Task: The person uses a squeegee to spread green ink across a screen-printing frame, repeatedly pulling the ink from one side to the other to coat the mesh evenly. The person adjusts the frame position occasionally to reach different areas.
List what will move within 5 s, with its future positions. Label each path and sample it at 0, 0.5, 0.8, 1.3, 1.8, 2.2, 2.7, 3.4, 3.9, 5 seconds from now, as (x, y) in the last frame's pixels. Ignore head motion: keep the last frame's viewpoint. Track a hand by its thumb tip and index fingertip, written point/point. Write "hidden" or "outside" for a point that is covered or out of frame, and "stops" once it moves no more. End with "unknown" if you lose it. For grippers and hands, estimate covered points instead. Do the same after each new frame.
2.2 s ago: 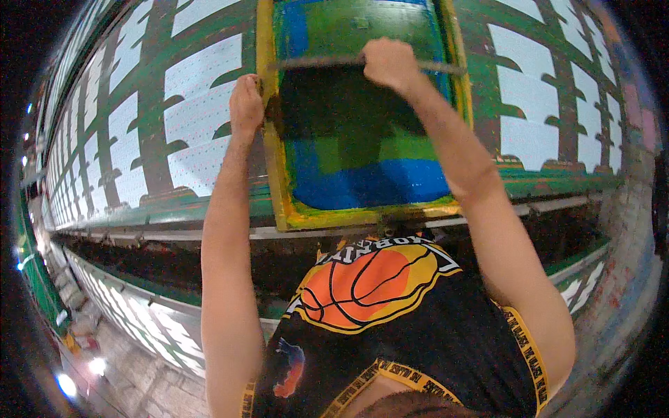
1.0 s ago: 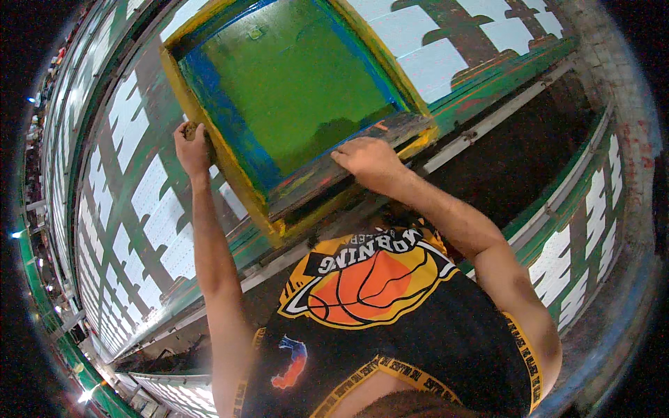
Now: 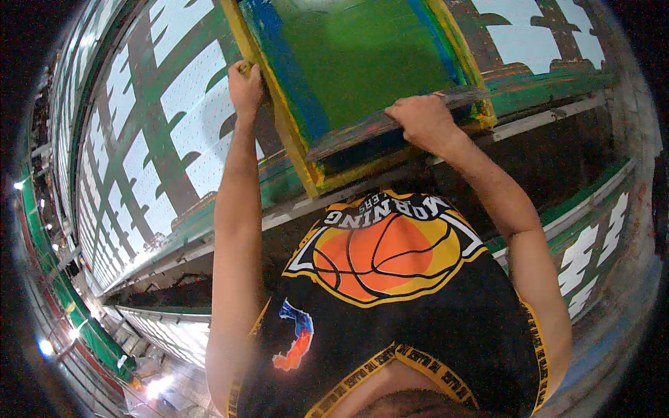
yellow screen-printing frame with green mesh: (355, 57) (362, 53) (347, 49) (348, 52) (351, 53) (353, 55) (349, 48) (474, 18) (479, 24) (491, 20)
wide ink-stained squeegee: (399, 120) (392, 110) (355, 26) outside outside (393, 114) (397, 127) (530, 88) (534, 86) outside
left hand: (256, 65)/(242, 64) (255, 57)/(252, 57) (247, 66)/(252, 65) (239, 76)/(245, 75) (239, 75)/(246, 74) (244, 68)/(246, 70) (238, 59)/(226, 57) outside (412, 0)/outside (424, 9)/(407, 4)
right hand: (405, 124)/(394, 113) (414, 115)/(393, 98) (359, 29)/(352, 21) outside outside (402, 117)/(394, 111) (398, 132)/(394, 125) (533, 89)/(525, 81) (538, 93)/(532, 82) outside

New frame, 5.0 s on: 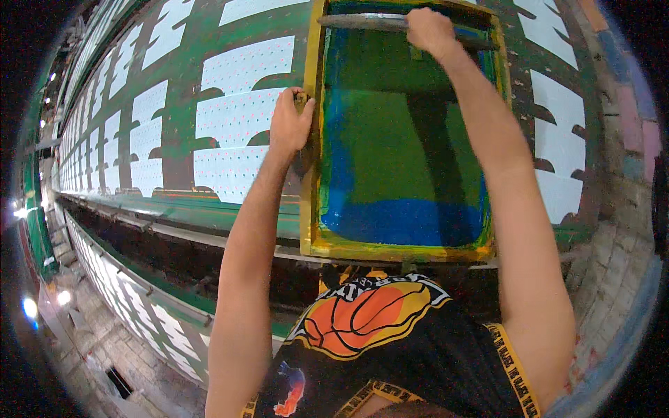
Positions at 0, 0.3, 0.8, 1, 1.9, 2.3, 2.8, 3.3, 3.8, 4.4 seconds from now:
yellow screen-printing frame with green mesh: (406, 123) (405, 126) (406, 123) (406, 125) (501, 129) (540, 153) (542, 162) (550, 158) (541, 152) (540, 156)
wide ink-stained squeegee: (410, 26) (415, 8) (419, 127) (412, 198) (497, 216) (532, 228) (534, 231) (549, 156) (540, 72) (539, 53)
left hand: (312, 98)/(299, 89) (309, 99)/(297, 91) (310, 93)/(298, 86) (311, 92)/(299, 83) (434, 75)/(419, 61) (500, 109)/(490, 94) (498, 110)/(485, 95) (499, 105)/(490, 102) (489, 107)/(480, 105) (488, 109)/(479, 107)
right hand: (416, 34)/(412, 28) (421, 9)/(424, 9) (429, 133)/(428, 128) (419, 204)/(417, 196) (512, 225)/(510, 214) (544, 236)/(546, 222) (548, 241)/(548, 222) (556, 166)/(555, 152) (550, 85)/(550, 82) (555, 64)/(556, 65)

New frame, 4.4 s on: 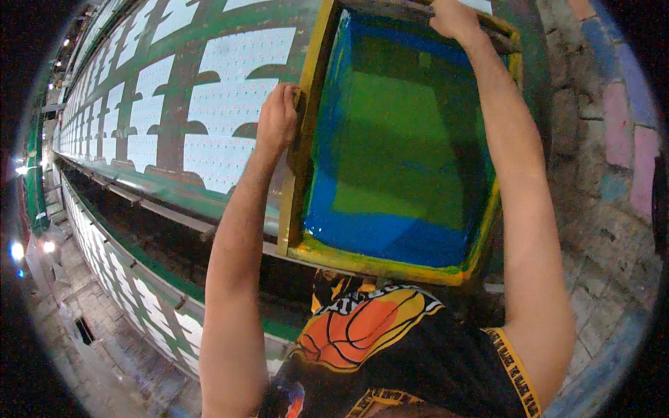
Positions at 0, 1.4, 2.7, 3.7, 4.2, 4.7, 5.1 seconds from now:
yellow screen-printing frame with green mesh: (406, 141) (408, 135) (404, 136) (470, 155) (574, 167) (553, 125) (508, 31)
wide ink-stained squeegee: (431, 16) (383, 255) (383, 351) (465, 291) (564, 276) (596, 242) (596, 124)
left hand: (289, 87)/(293, 88) (304, 79)/(294, 73) (304, 80)/(292, 75) (359, 63)/(341, 55) (527, 108)/(505, 92) (452, 114)/(421, 107) (393, 54)/(371, 58)
right hand: (440, 19)/(445, 21) (390, 275)/(387, 257) (440, 413)/(443, 417) (534, 232)/(544, 220) (591, 231)/(596, 221) (594, 168)/(595, 153) (577, 71)/(572, 56)

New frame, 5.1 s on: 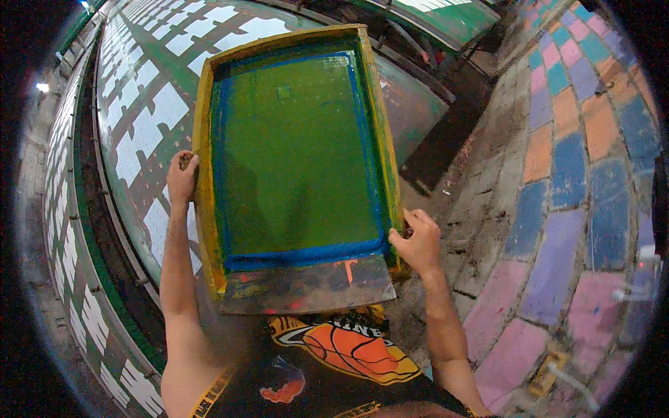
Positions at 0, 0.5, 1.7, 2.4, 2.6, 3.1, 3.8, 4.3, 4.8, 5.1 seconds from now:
yellow screen-printing frame with green mesh: (295, 165) (366, 91) (381, 84) (400, 145) (389, 137) (402, 130) (403, 138) (376, 145) (384, 134) (385, 142)
wide ink-stained squeegee: (308, 287) (429, 171) (458, 109) (433, 126) (417, 112) (423, 99) (425, 102) (443, 72) (438, 76) (402, 116)
left hand: (195, 156)/(189, 153) (246, 106)/(239, 103) (363, 200)/(345, 230) (456, 276)/(455, 304) (440, 264)/(443, 293) (455, 247)/(461, 271) (441, 245)/(445, 265) (427, 222)/(426, 236) (431, 209)/(430, 223) (440, 211)/(435, 220)
right hand: (394, 232)/(403, 213) (457, 132)/(457, 115) (421, 47)/(411, 43) (376, 70)/(361, 71) (354, 64)/(337, 66) (352, 65)/(336, 67) (388, 67)/(371, 69) (413, 75)/(413, 86) (402, 74)/(405, 86) (376, 114)/(377, 124)

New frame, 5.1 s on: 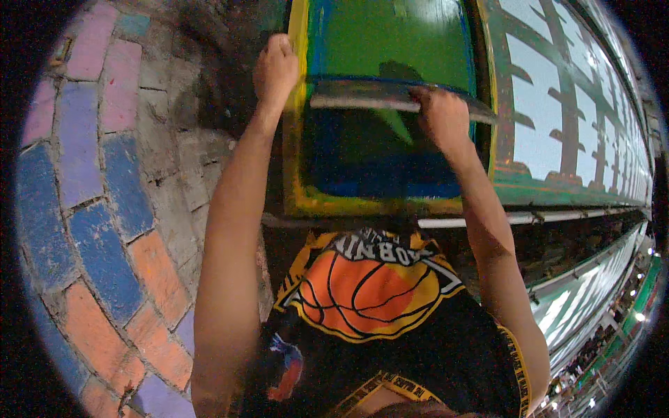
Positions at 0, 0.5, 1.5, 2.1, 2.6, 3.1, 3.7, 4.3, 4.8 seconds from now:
yellow screen-printing frame with green mesh: (389, 89) (382, 85) (382, 84) (383, 67) (442, 81) (424, 75) (459, 67) (452, 71) (449, 71)
wide ink-stained squeegee: (402, 98) outside (399, 180) (403, 163) (471, 170) (456, 160) (479, 99) outside (451, 24)
left hand: (284, 40)/(283, 40) (273, 50)/(275, 49) (280, 42)/(272, 38) (281, 7)/outside (360, 25)/(341, 7) (336, 31)/(319, 16) (372, 20)/(358, 18) (356, 30)/(342, 29) (351, 28)/(339, 28)
right hand: (424, 104)/(415, 93) outside (405, 174)/(408, 174) (416, 169)/(411, 157) (485, 171)/(480, 152) (472, 153)/(468, 145) (491, 108)/(482, 88) outside (459, 29)/(464, 23)

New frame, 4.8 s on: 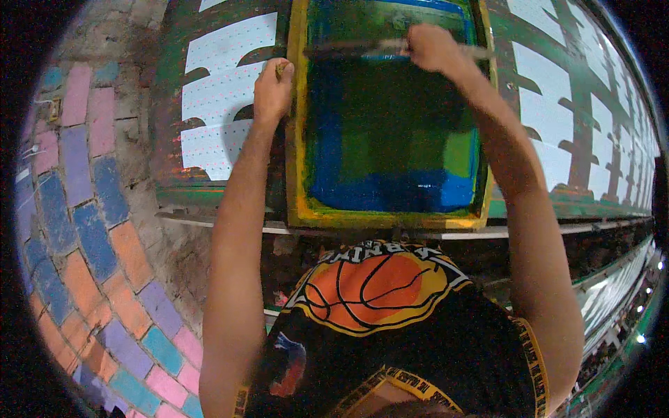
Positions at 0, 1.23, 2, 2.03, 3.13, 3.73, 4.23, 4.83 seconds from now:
yellow screen-printing frame with green mesh: (392, 99) (492, 112) (508, 125) (509, 125) (517, 119) (508, 124) (506, 113) (567, 140)
wide ink-stained squeegee: (399, 48) (510, 195) (523, 201) (523, 203) (519, 27) (520, 144) (521, 196) (575, 201)
left hand: (291, 64)/(284, 63) (438, 54)/(420, 39) (464, 73)/(451, 59) (463, 74)/(450, 60) (458, 74)/(446, 75) (454, 67)/(442, 64) (460, 60)/(444, 44) (563, 101)/(555, 87)
right hand: (408, 53)/(415, 45) (515, 196)/(514, 181) (534, 206)/(529, 191) (533, 208)/(529, 194) (521, 27)/(524, 27) (527, 148)/(524, 144) (523, 201)/(522, 188) (576, 205)/(577, 193)

